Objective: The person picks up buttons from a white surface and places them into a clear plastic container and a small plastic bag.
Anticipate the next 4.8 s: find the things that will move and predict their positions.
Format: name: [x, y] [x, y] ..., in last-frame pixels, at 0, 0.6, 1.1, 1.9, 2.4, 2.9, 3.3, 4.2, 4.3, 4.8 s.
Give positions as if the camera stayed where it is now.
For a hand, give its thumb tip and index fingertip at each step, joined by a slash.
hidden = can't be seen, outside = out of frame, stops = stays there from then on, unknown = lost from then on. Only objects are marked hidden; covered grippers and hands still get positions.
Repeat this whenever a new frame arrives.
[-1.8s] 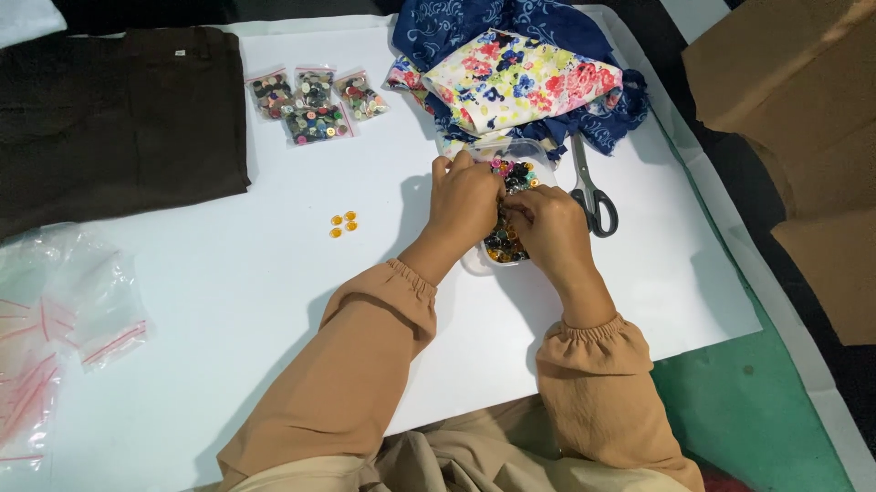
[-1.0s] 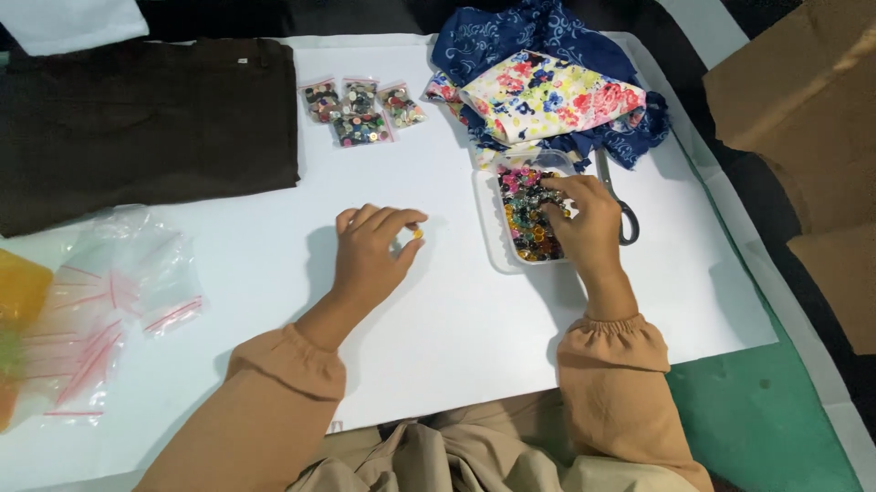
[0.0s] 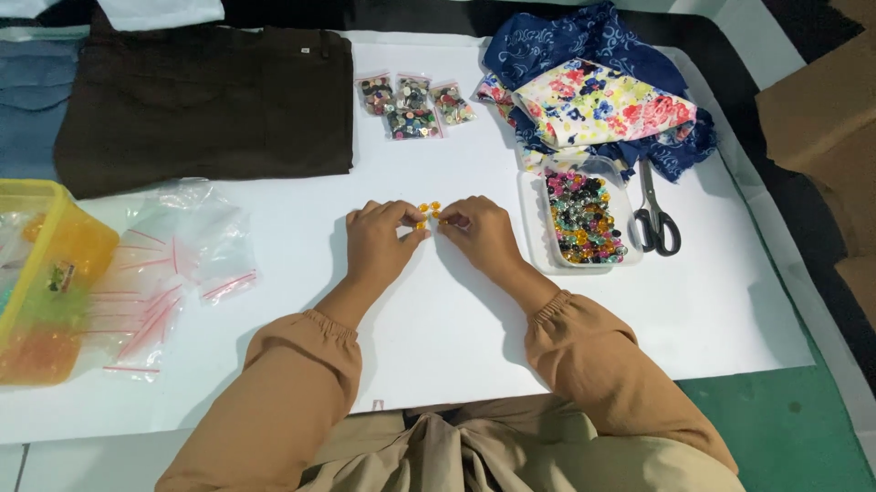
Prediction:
orange button: hidden hidden hidden hidden [481, 245] [426, 247] stops
orange button: hidden hidden hidden hidden [529, 210] hidden hidden [438, 234] stops
left hand: [422, 233]/[419, 220] [443, 240]/[442, 225] [565, 240]/[573, 231] [575, 241]/[583, 235] [478, 252]/[484, 240] [426, 252]/[425, 241] [424, 248]/[420, 234] [551, 210]/[558, 204] [558, 203]/[560, 206] [552, 212]/[554, 220]
right hand: [445, 227]/[443, 217] [468, 223]/[463, 207] [597, 237]/[587, 226] [592, 244]/[588, 233] [532, 213]/[529, 202] [448, 234]/[447, 224] [445, 237]/[441, 227] [568, 224]/[560, 213] [567, 230]/[562, 217] [566, 235]/[563, 223]

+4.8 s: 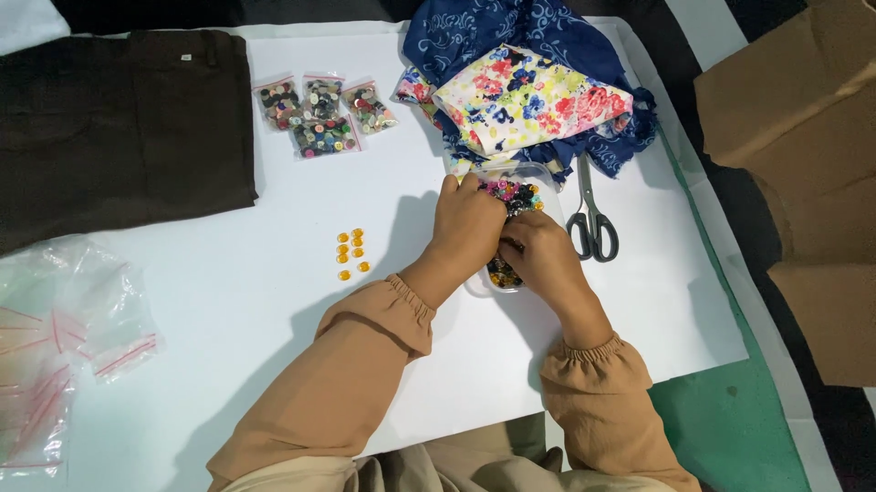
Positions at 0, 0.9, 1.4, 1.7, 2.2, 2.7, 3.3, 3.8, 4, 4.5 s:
small clear zip bag: [119, 338] [119, 338] [119, 338] [119, 338] [119, 338] [119, 338] [119, 338] [112, 336] [106, 339] [85, 341]
orange button: hidden hidden [406, 252] [342, 293] [343, 282] [344, 271] stops
orange button: hidden hidden [454, 239] hidden hidden hidden [370, 262] stops
left hand: [484, 224]/[487, 233] [487, 240]/[490, 236] [402, 261]/[400, 255] [334, 297]/[329, 296] [341, 277]/[338, 274] [329, 294]/[319, 271] [92, 366]/[61, 348] [110, 365]/[105, 348] [96, 362]/[98, 353] [83, 361]/[73, 355]
right hand: [501, 247]/[497, 235] [503, 247]/[498, 237] [450, 247]/[450, 234] [374, 281]/[369, 274] [362, 275]/[356, 267] [349, 277]/[347, 270] [190, 353]/[169, 354] [134, 345]/[125, 335] [134, 344]/[125, 338] [115, 333]/[95, 336]

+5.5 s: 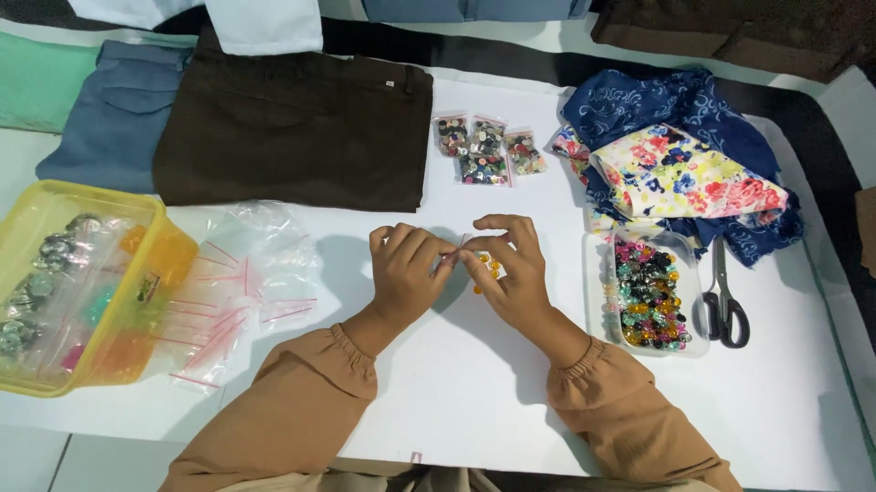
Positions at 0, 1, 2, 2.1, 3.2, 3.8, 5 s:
left hand: [451, 243]/[450, 251] [477, 263]/[469, 224] [474, 262]/[466, 225] [473, 262]/[467, 226] [476, 265]/[468, 229] [473, 263]/[469, 228] [473, 270]/[467, 235]
right hand: [463, 251]/[465, 250] [494, 238]/[488, 225] [500, 270]/[489, 257] [501, 272]/[490, 259] [495, 251]/[480, 244] [488, 265]/[479, 258] [473, 259]/[467, 239]

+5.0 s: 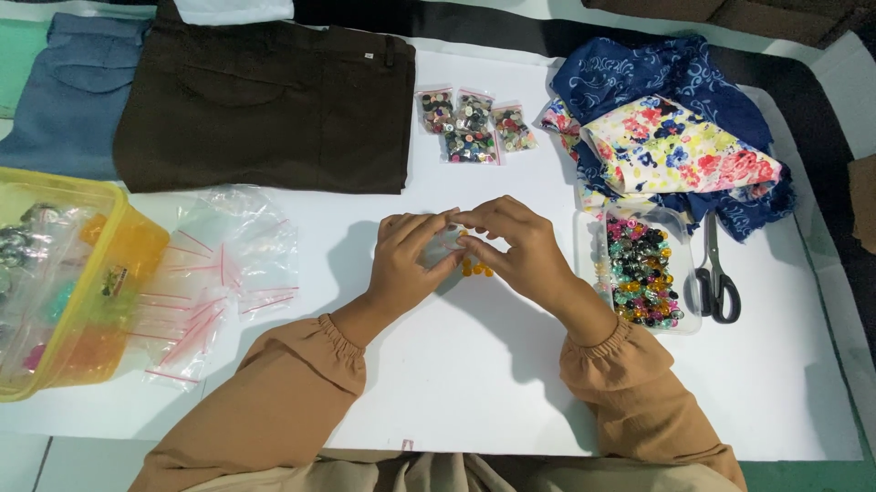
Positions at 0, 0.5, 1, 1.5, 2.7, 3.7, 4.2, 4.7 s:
right hand: [461, 240]/[454, 219] [493, 256]/[480, 246] [486, 266]/[479, 250] [491, 249]/[483, 234] [482, 259]/[471, 247] [458, 234]/[459, 212] [474, 283]/[472, 257] [472, 283]/[472, 270]

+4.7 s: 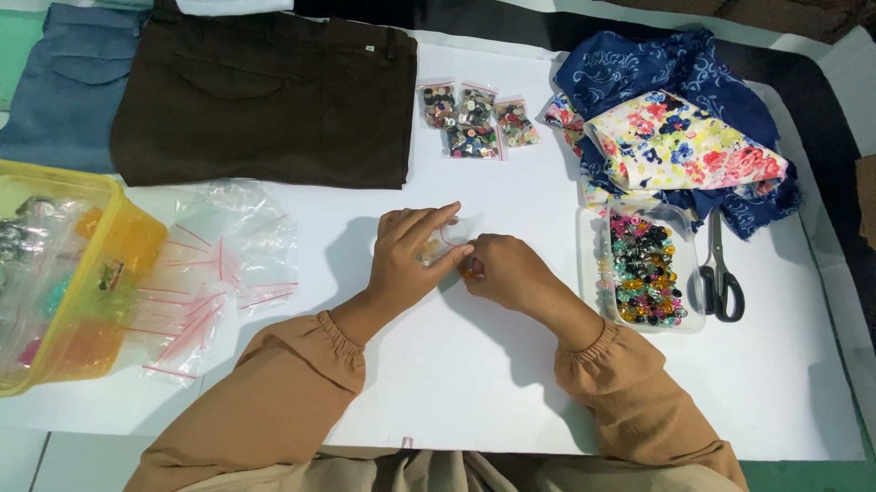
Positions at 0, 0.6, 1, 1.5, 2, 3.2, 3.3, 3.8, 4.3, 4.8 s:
small clear zip bag: [445, 242] [447, 240] [448, 240] [456, 242] [464, 243] [244, 283] [155, 278] [51, 219] hidden hidden
orange button: [469, 271] [479, 223] hidden hidden hidden hidden hidden hidden hidden hidden
left hand: [465, 245]/[458, 204] [469, 249]/[460, 204] [467, 248]/[461, 203] [465, 260]/[452, 191] [450, 248]/[461, 216] [201, 277]/[203, 270] [93, 267]/[94, 263] [30, 225]/outside [86, 244]/[77, 230] [118, 227]/[116, 197]
right hand: [473, 280]/[472, 267] [475, 230]/[480, 214] [484, 226]/[464, 215] [472, 241]/[464, 235] [475, 223]/[470, 211] [258, 274]/[267, 269] [161, 263]/[174, 260] [77, 209]/[52, 188] [95, 238]/[109, 233] [200, 221]/[192, 212]

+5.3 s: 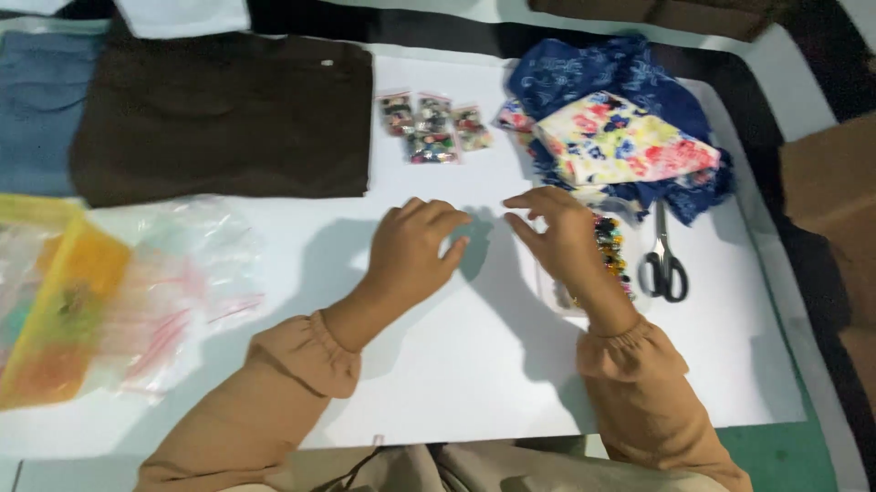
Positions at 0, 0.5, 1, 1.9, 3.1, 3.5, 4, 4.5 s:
left hand: [459, 243]/[466, 222] [572, 232]/[579, 220] [564, 235]/[570, 223] [565, 232]/[570, 224] [435, 249]/[434, 238] [431, 250]/[437, 232] [491, 237]/[508, 222] [572, 226]/[573, 230]
right hand: [511, 216]/[504, 204] [604, 222]/[594, 207] [589, 232]/[588, 221] [585, 232]/[584, 220] [453, 251]/[456, 242] [444, 247]/[447, 236] [535, 210]/[532, 196] [587, 239]/[584, 229]

